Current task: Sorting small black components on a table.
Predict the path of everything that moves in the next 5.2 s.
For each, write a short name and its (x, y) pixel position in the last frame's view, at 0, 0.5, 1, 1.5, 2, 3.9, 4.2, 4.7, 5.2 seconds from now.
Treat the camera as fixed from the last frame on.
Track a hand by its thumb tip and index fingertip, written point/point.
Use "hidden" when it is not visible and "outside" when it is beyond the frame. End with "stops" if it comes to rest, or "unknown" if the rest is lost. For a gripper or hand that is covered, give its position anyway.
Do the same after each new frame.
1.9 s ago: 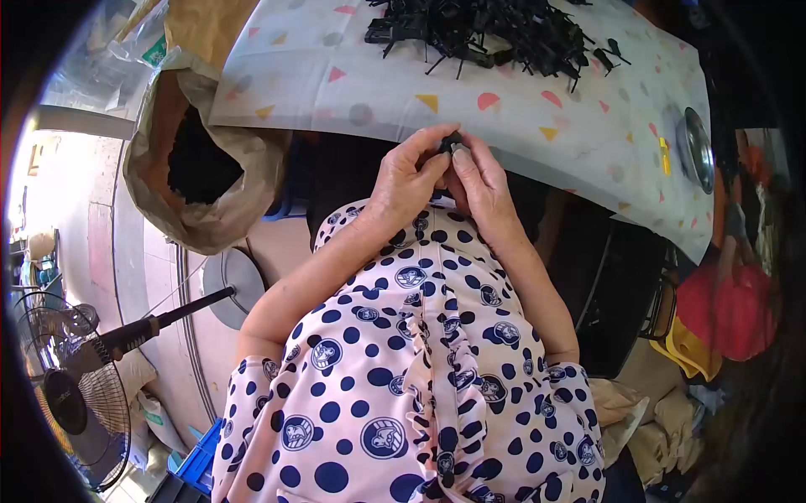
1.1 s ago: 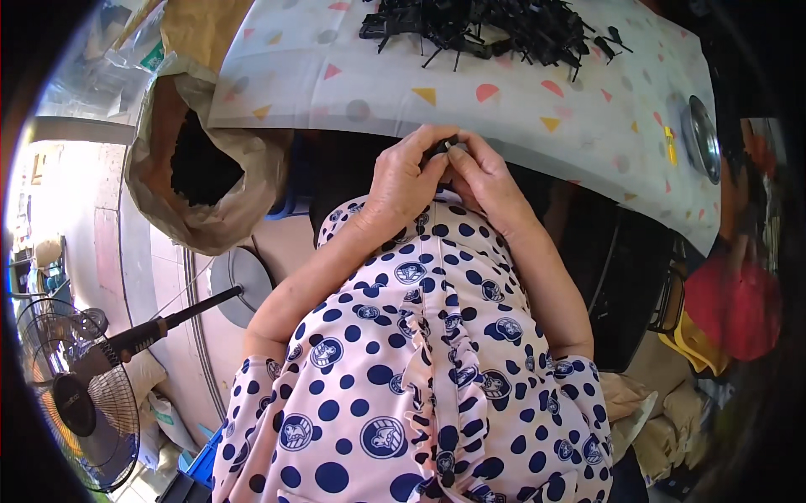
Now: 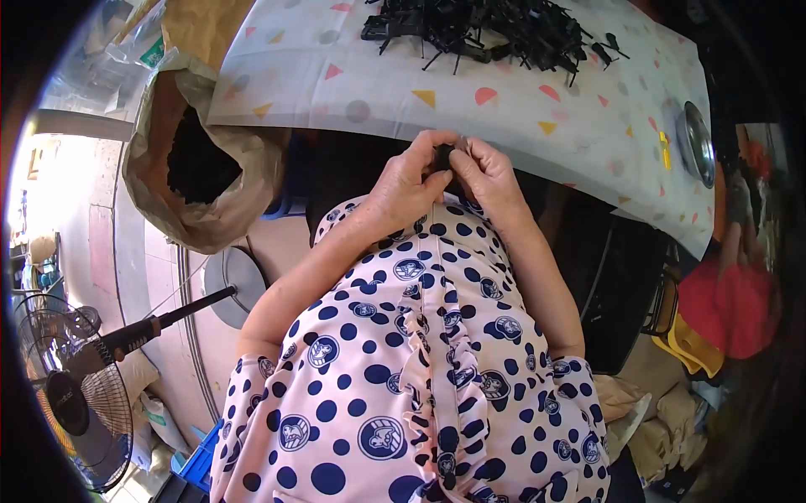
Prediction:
small metal trimming blade: (463, 143) (436, 158) (448, 155) (460, 153) (474, 151) (471, 132) (461, 140) (441, 159) (441, 154)
small black plastic component: (442, 157) (426, 156) (232, 122) hidden hidden hidden hidden hidden hidden
small black plastic component: (500, 52) (500, 52) (500, 52) (498, 54) (451, 147) (434, 144) (438, 156) (427, 158) (435, 156)
left hand: (445, 174)/(453, 141) (430, 169)/(430, 149) (244, 123)/(228, 107) (292, 103)/(289, 88) (435, 123)/(462, 136) (423, 150)/(431, 124) (442, 172)/(451, 143) (436, 173)/(438, 150) (433, 170)/(433, 146)
right hand: (453, 152)/(447, 161) (438, 163)/(430, 163) (484, 77)/(493, 60) (508, 66)/(511, 53) (476, 151)/(467, 131) (458, 143)/(451, 139) (448, 152)/(446, 159) (446, 164)/(437, 169) (442, 160)/(433, 161)

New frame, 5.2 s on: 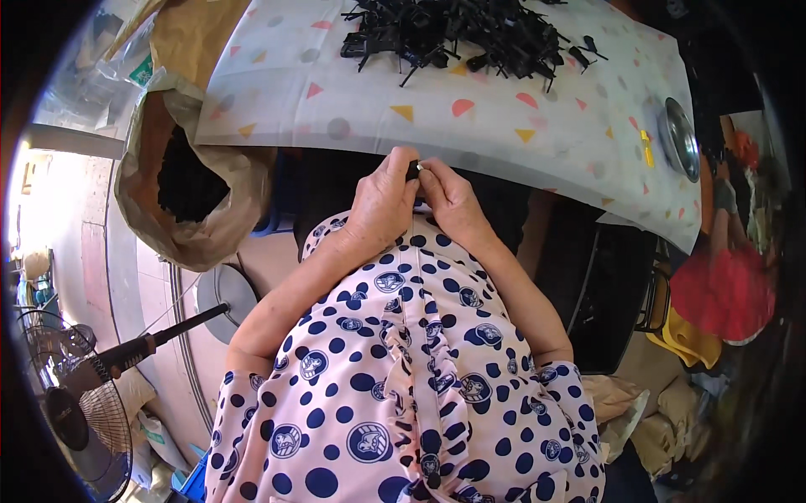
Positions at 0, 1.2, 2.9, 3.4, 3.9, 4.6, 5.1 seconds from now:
small metal trimming blade: (419, 167) hidden hidden hidden hidden (444, 160) (427, 185)
small black plastic component: (419, 58) (429, 68) (410, 185) (615, 195) (722, 218) (424, 132) (398, 164)
left hand: (412, 183)/(411, 160) (402, 188)/(413, 180) (387, 210)/(397, 188) (373, 172)/(377, 165) (363, 173)/(367, 166) (433, 178)/(417, 125) (417, 180)/(406, 140)
right hand: (421, 173)/(412, 174) (436, 81)/(439, 73) (430, 196)/(425, 195) (682, 194)/(677, 210) (716, 218)/(711, 218) (452, 160)/(446, 162) (429, 190)/(426, 190)

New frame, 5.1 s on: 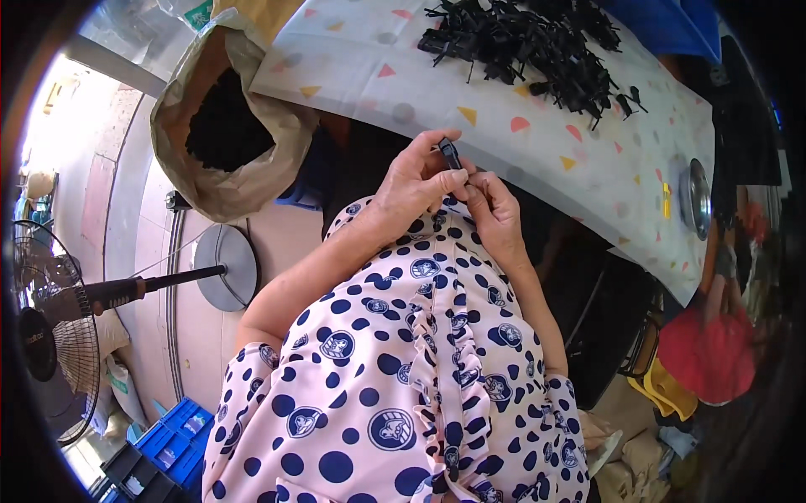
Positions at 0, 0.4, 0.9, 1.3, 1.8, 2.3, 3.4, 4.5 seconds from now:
small metal trimming blade: (466, 182) (462, 173) (458, 175) (471, 173) (495, 163) hidden (458, 163) hidden
small black plastic component: (451, 155) (450, 166) (450, 176) (446, 159) (459, 177) (461, 179) (458, 157) hidden
left hand: (463, 174)/(459, 136) (460, 183)/(463, 153) (451, 188)/(457, 163) (455, 174)/(458, 153) (457, 174)/(479, 160) (464, 198)/(477, 164) (451, 168)/(466, 140) (257, 101)/(248, 78)
right hand: (467, 187)/(464, 186) (472, 179)/(468, 176) (462, 182)/(459, 180) (472, 174)/(462, 168) (482, 174)/(471, 168) (469, 182)/(461, 171) (465, 166)/(450, 152) (550, 97)/(555, 74)

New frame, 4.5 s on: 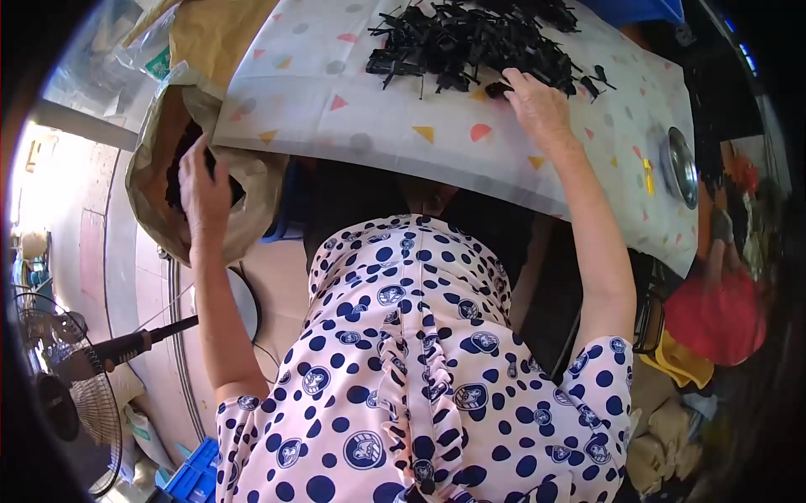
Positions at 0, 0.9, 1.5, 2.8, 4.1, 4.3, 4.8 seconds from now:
small metal trimming blade: hidden (461, 132) (425, 189) hidden (425, 179) (416, 181) hidden
small black plastic component: (499, 88) (439, 158) (412, 188) (423, 194) (426, 178) (415, 181) hidden
left hand: (220, 156)/(208, 135) (442, 186)/(450, 135) (423, 201)/(422, 183) (417, 187)/(434, 167) (415, 189)/(429, 160) (404, 189)/(417, 164) (246, 156)/(232, 129)
right hand: (509, 94)/(509, 70) (437, 147)/(430, 136) (430, 193)/(424, 197) (439, 182)/(426, 179) (426, 185)/(415, 171) (417, 184)/(407, 168) (493, 112)/(514, 113)

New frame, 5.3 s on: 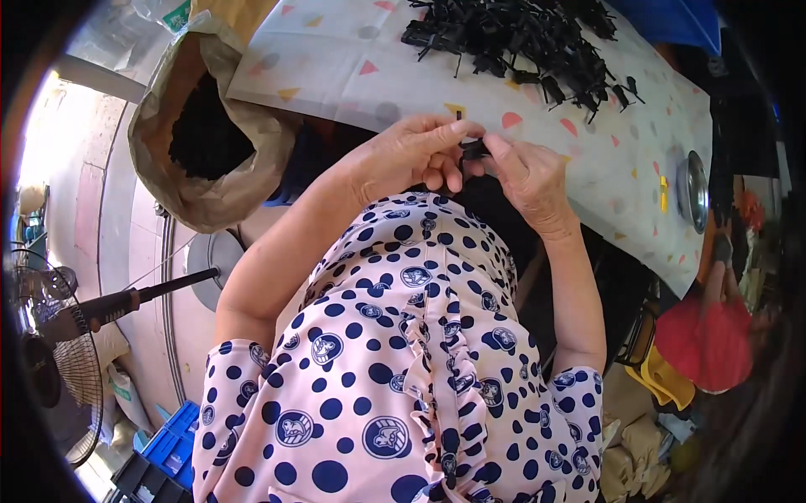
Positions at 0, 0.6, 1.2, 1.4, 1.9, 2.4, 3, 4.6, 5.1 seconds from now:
small metal trimming blade: hidden (473, 162) (456, 156) (451, 155) (484, 149) (473, 159) (447, 171) (471, 155) (453, 159)
small black plastic component: (474, 148) (469, 159) (456, 161) (450, 159) (456, 161) (454, 173) (439, 168) hidden hidden
small black plastic component: (525, 77) (525, 77) (525, 77) (525, 77) (525, 77) (525, 77) (525, 77) (451, 173) (438, 158)
left hand: (459, 122)/(478, 134) (463, 171)/(471, 147) (441, 166)/(460, 144) (439, 165)/(454, 140) (441, 159)/(450, 138) (447, 187)/(460, 159) (442, 182)/(444, 162) (444, 177)/(454, 126) (442, 175)/(445, 137)
right hand: (494, 157)/(491, 138) (480, 165)/(470, 147) (455, 160)/(444, 149) (453, 158)/(442, 148) (470, 158)/(464, 154) (459, 166)/(461, 172) (453, 176)/(442, 179) (460, 159)/(463, 182) (466, 163)/(452, 177)

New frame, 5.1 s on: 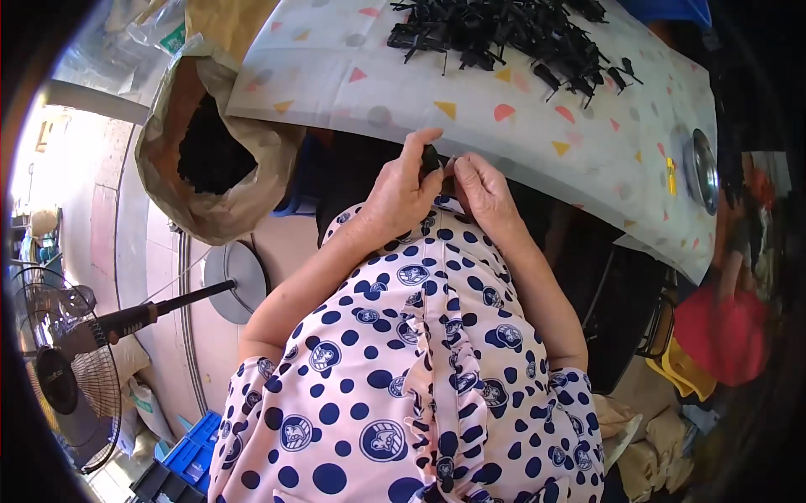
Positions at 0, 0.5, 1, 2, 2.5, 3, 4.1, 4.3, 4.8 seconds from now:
small metal trimming blade: (446, 158) (444, 171) (452, 166) (468, 156) (450, 164) hidden (469, 151) (460, 156) (443, 172)
small black plastic component: (429, 158) (438, 172) (424, 155) (454, 170) (448, 160) (326, 118) hidden hidden hidden
small black plastic component: (547, 77) (547, 77) (547, 77) (547, 77) (547, 77) (547, 77) (450, 168) (440, 167) (433, 170)
left hand: (436, 175)/(436, 137) (437, 183)/(441, 158) (431, 163)/(435, 149) (447, 183)/(460, 153) (441, 175)/(452, 147) (325, 133)/(324, 109) (449, 185)/(453, 143) (445, 183)/(449, 148) (438, 185)/(441, 165)
right hand: (458, 161)/(447, 176) (450, 176)/(447, 174) (457, 165)/(445, 162) (461, 168)/(449, 169) (453, 169)/(439, 159) (480, 138)/(479, 126) (451, 162)/(454, 165) (460, 163)/(456, 175) (449, 178)/(444, 180)

